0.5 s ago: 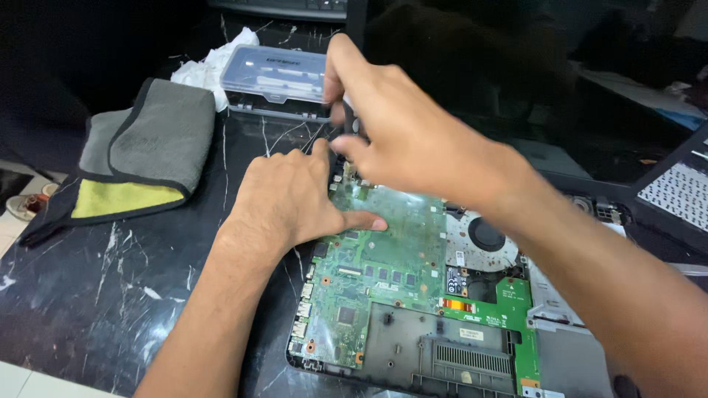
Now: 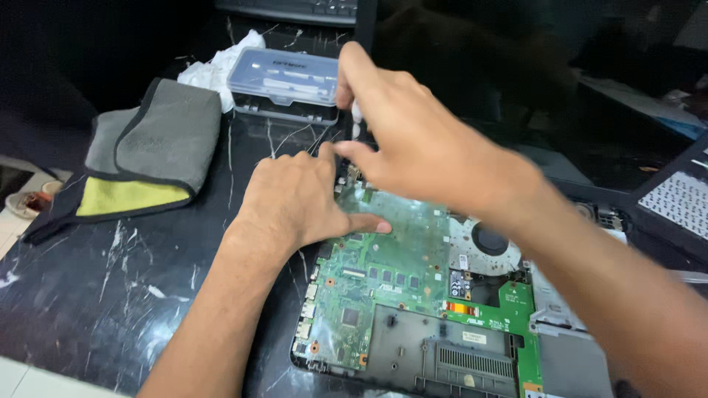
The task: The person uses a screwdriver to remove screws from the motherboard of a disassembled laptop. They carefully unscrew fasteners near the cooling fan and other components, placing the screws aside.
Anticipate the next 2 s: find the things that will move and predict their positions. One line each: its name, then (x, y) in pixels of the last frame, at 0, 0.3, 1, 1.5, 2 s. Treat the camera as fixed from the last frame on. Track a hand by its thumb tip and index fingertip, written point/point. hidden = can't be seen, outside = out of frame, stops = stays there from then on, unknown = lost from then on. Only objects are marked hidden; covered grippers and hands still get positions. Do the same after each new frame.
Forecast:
black and white screwdriver: (356, 116) (361, 115) (362, 114) (378, 108) (509, 101)
small brass-colored metal bracket: (353, 174) (353, 174) (353, 174) (357, 166) (422, 159)
left hand: (392, 228)/(322, 157) (392, 228)/(321, 163) (392, 226)/(322, 153) (393, 225)/(322, 165) (413, 200)/(385, 159)
right hand: (338, 146)/(353, 106) (341, 150)/(351, 106) (333, 144)/(358, 100) (343, 135)/(369, 96) (463, 117)/(514, 83)

